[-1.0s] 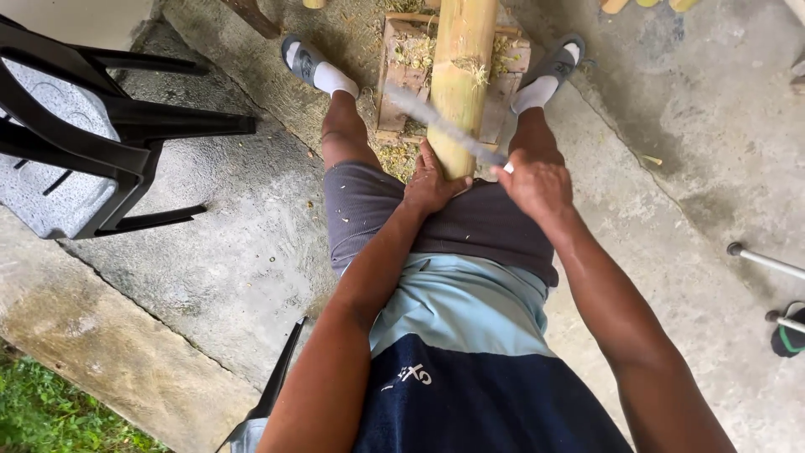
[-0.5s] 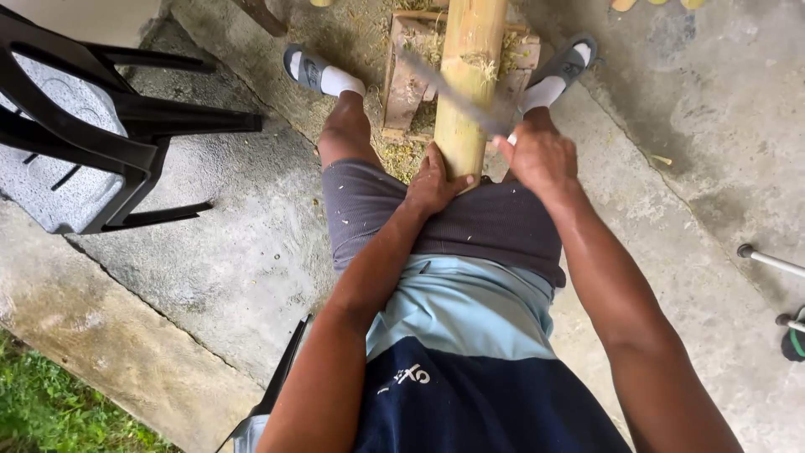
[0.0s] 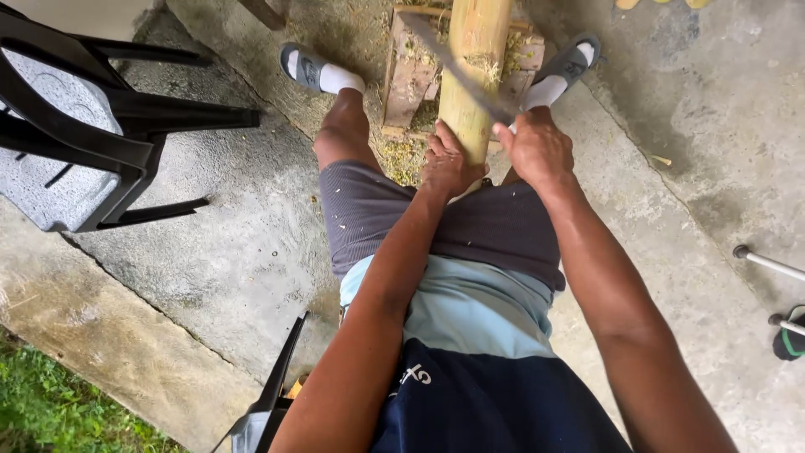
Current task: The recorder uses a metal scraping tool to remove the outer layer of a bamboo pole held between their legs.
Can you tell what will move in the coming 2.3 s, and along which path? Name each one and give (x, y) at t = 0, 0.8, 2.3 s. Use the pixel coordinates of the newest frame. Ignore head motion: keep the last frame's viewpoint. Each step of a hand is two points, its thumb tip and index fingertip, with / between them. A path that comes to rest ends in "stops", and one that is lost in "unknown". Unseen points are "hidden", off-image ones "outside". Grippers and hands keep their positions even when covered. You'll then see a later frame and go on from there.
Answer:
long metal scraping knife: (462, 77) (474, 88) (480, 110)
thick partly scraped bamboo pole: (475, 65) (479, 49) (478, 22)
right hand: (492, 131)/(517, 131) (501, 153)/(524, 155) (506, 177)/(526, 182)

